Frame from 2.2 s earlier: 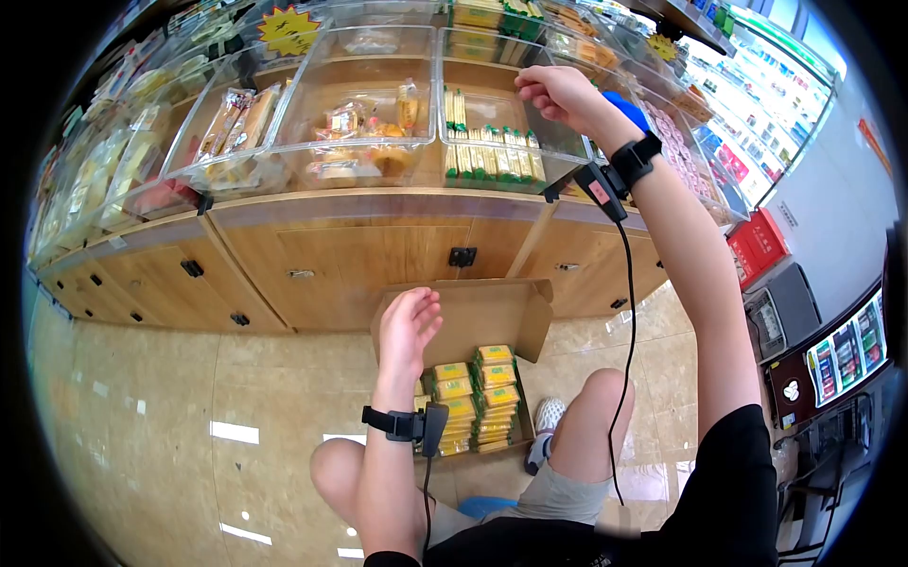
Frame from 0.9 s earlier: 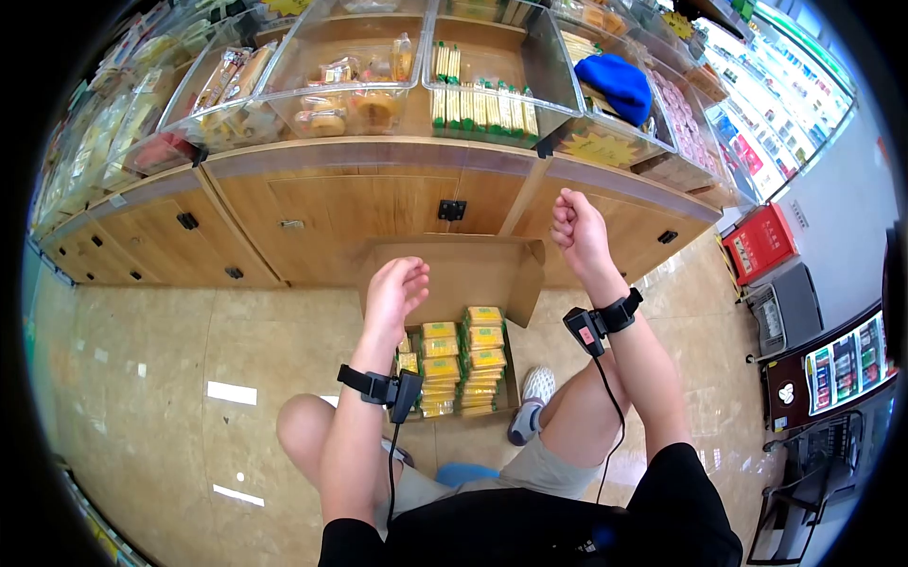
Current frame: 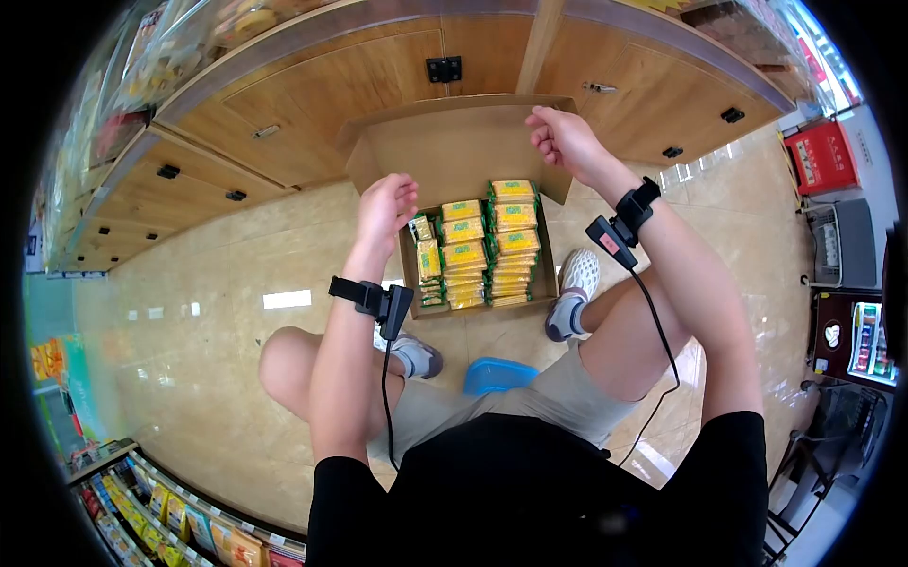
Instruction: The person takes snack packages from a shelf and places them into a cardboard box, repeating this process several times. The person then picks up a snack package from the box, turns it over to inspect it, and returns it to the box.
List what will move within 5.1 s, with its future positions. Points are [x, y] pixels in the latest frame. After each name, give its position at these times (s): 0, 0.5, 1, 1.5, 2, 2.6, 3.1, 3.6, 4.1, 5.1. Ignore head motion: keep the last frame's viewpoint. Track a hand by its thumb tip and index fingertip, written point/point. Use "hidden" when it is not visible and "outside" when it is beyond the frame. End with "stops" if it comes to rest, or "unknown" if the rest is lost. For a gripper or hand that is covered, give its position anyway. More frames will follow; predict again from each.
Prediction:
yellow-green cracker packet: [512, 190] [512, 190] [512, 190] [512, 190] [511, 191] [488, 166] [503, 156] [491, 141] [494, 134] [531, 59]
left hand: [400, 176]/[408, 178] [402, 213]/[405, 218] [471, 199]/[470, 207] [501, 189]/[494, 197] [497, 190]/[490, 197] [474, 163]/[470, 171] [478, 145]/[480, 138] [460, 118]/[466, 114] [465, 104]/[472, 108] [396, 73]/[405, 79]
right hand: [536, 110]/[529, 125] [542, 110]/[541, 119] [542, 127]/[544, 145] [551, 133]/[552, 147] [550, 134]/[552, 149] [565, 129]/[566, 148] [530, 128]/[535, 148] [531, 123]/[522, 128] [514, 124]/[503, 108] [553, 51]/[542, 32]

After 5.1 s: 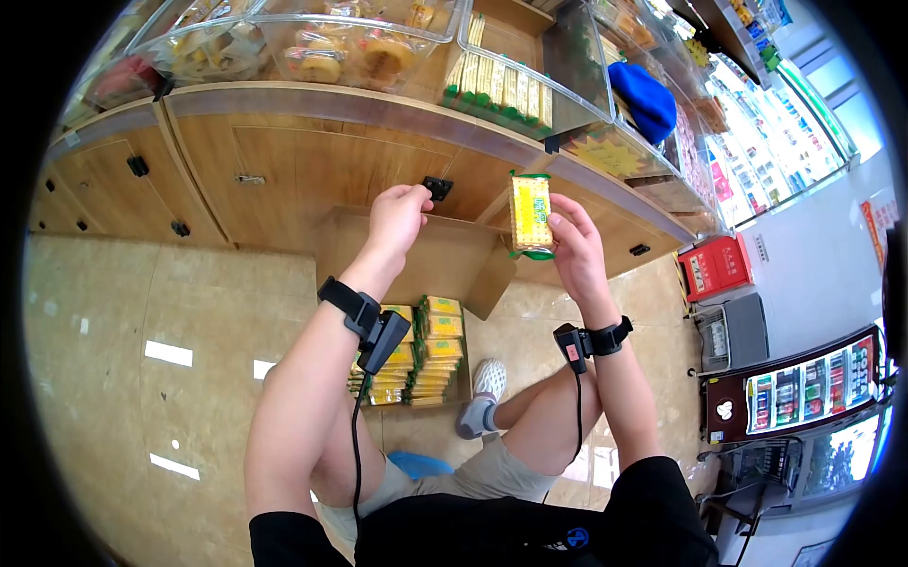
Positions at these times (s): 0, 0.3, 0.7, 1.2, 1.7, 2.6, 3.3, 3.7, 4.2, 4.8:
yellow-green cracker packet: [531, 214] [548, 184] [584, 82] [559, 21] [524, 13] [494, 31] stops
left hand: [428, 190]/[430, 197] [421, 190]/[423, 198] [414, 190]/[420, 198] [416, 181]/[422, 186] [428, 176]/[433, 182] [447, 175]/[454, 178] [453, 179]/[459, 182] [455, 181]/[460, 185] [426, 187]/[430, 193] [417, 197]/[420, 205]
right hand: [557, 218]/[548, 197] [578, 188]/[569, 168] [621, 73]/[601, 61] [584, 3]/[574, 10] outside/[537, 4] [496, 21]/[507, 25] [486, 41]/[490, 43] [494, 42]/[494, 28] [501, 14]/[513, 24] [563, 25]/[557, 48]

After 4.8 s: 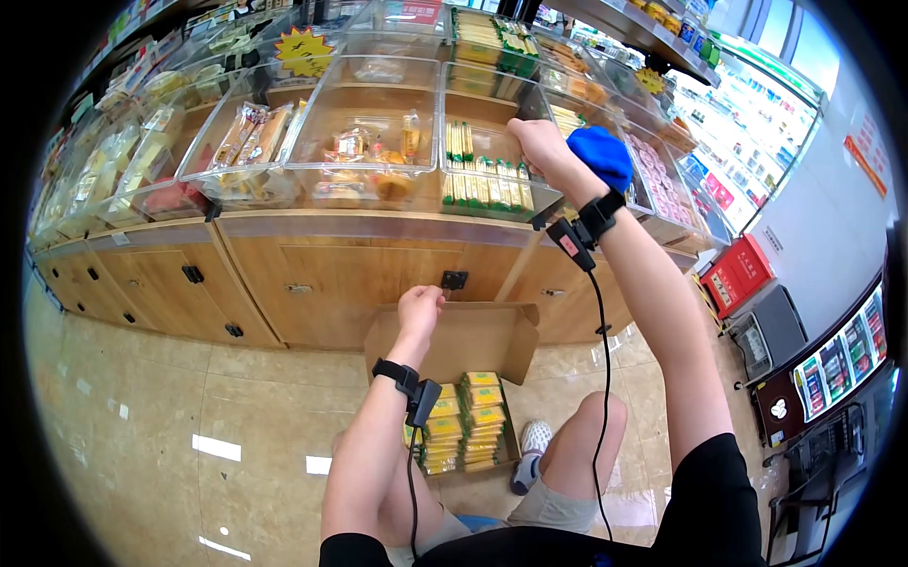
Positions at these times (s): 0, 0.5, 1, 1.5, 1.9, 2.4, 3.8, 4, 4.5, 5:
yellow-green cracker packet: [444, 407] [444, 407] [444, 407] [444, 407] [444, 407] [444, 407] [444, 407] [445, 405] [447, 387] [476, 349]
left hand: [438, 290]/[441, 295] [440, 291]/[441, 296] [441, 294]/[444, 302] [431, 292]/[434, 296] [423, 295]/[425, 301] [415, 318]/[414, 322] [435, 399]/[432, 404] [435, 401]/[432, 404] [438, 377]/[433, 380] [467, 337]/[463, 338]
right hand: [512, 128]/[514, 147] [549, 179]/[560, 195] [545, 267]/[554, 280] [546, 282]/[552, 293] [537, 293]/[542, 304] [518, 305]/[518, 319] [521, 306]/[524, 320] [523, 306]/[526, 320] [525, 305]/[527, 319] [516, 308]/[518, 321]

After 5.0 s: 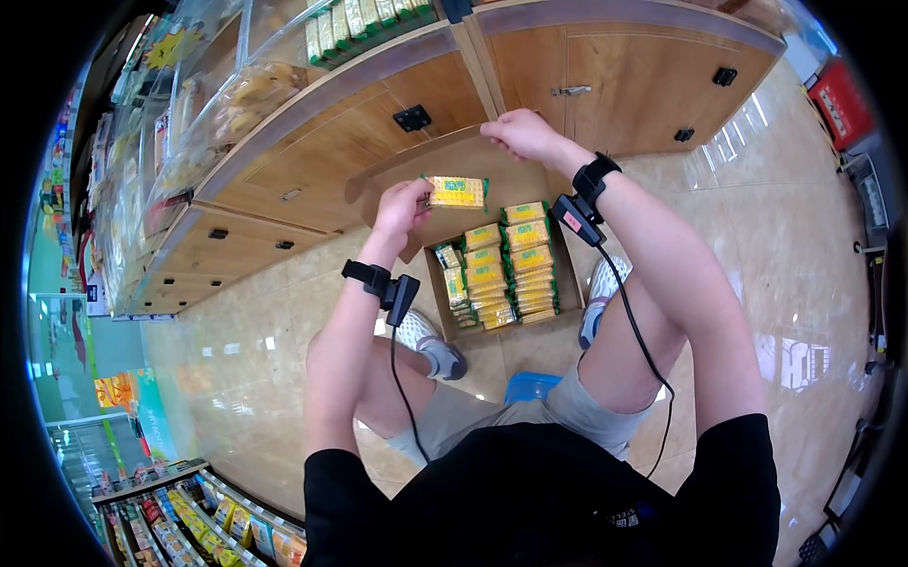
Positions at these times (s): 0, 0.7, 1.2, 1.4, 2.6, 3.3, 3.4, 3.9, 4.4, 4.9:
yellow-green cracker packet: [457, 193] [425, 172] [421, 163] [424, 163] [356, 40] outside outside outside outside outside
left hand: [429, 185]/[430, 187] [384, 163]/[393, 162] [373, 155]/[387, 152] [373, 154]/[389, 150] [332, 143]/[346, 138] [323, 144]/[336, 137] [320, 145]/[333, 137] [305, 150]/[318, 141] stops
right hand: [482, 130]/[495, 145] [438, 160]/[435, 154] [429, 157]/[425, 149] [429, 157]/[424, 149] [325, 52]/[329, 30] outside outside outside outside outside

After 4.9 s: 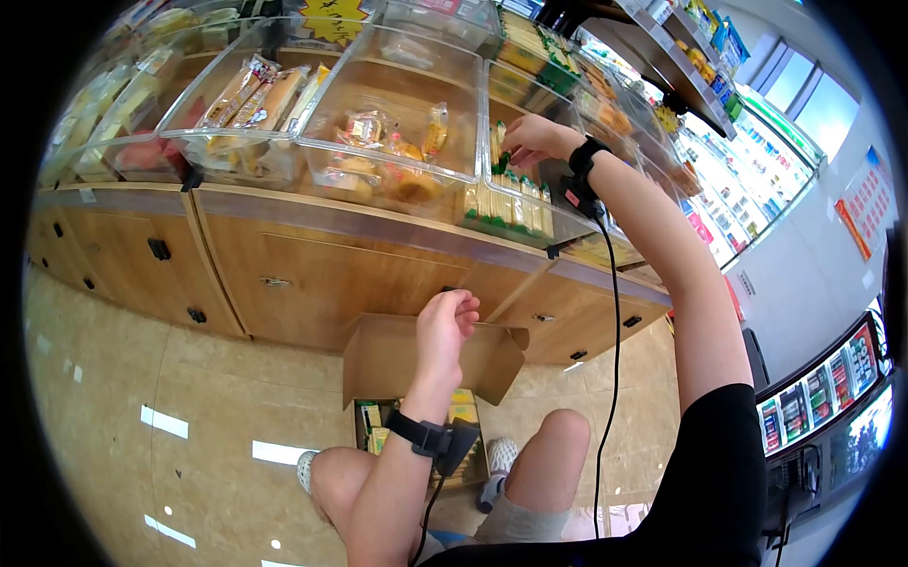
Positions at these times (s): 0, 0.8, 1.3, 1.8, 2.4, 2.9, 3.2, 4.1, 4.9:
left hand: [460, 293]/[468, 294] [465, 296]/[473, 297] [467, 297]/[474, 300] [469, 306]/[475, 308] [477, 313]/[482, 317] [510, 329]/[509, 327] [521, 336]/[518, 333] [519, 353]/[512, 342] [404, 379]/[401, 385]
right hand: [503, 145]/[508, 150] [513, 155]/[510, 154] [537, 139]/[539, 147] [592, 129]/[603, 144] [587, 230]/[591, 249] [550, 294]/[558, 312] [548, 303]/[550, 318] [536, 322]/[536, 335] [509, 336]/[507, 346]

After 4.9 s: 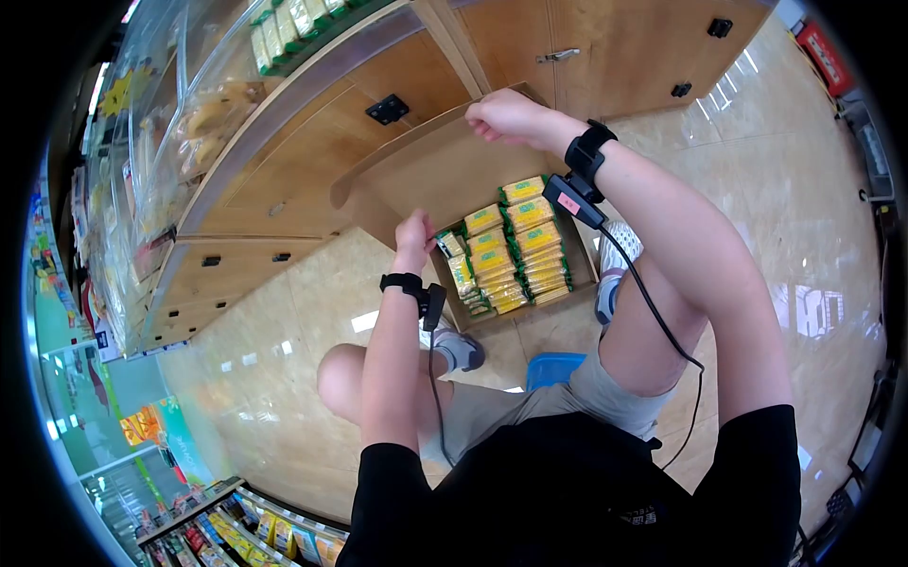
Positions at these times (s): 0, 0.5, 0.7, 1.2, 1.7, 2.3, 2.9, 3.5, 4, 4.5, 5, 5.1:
yellow-green cracker packet: [482, 220] [482, 220] [482, 220] [481, 216] [484, 215] [460, 218] [447, 179] [409, 182] [392, 177] [385, 179] [393, 152] [391, 147]
left hand: [424, 211]/[428, 216] [465, 222]/[459, 231] [462, 219]/[461, 230] [462, 216]/[461, 219] [471, 212]/[470, 215] [439, 213]/[441, 214] [400, 163]/[419, 171] [344, 155]/[380, 158] [351, 169]/[365, 151] [350, 168]/[362, 148] [317, 167]/[333, 155] [313, 166]/[331, 154]
right hand: [467, 117]/[478, 128] [479, 116]/[492, 131] [485, 116]/[495, 128] [490, 116]/[500, 129] [502, 111]/[509, 121] [497, 113]/[505, 121] [473, 129]/[487, 140] [437, 152]/[435, 165] [407, 156]/[407, 150] [408, 161]/[397, 139] [413, 137]/[404, 113] [408, 133]/[402, 108]

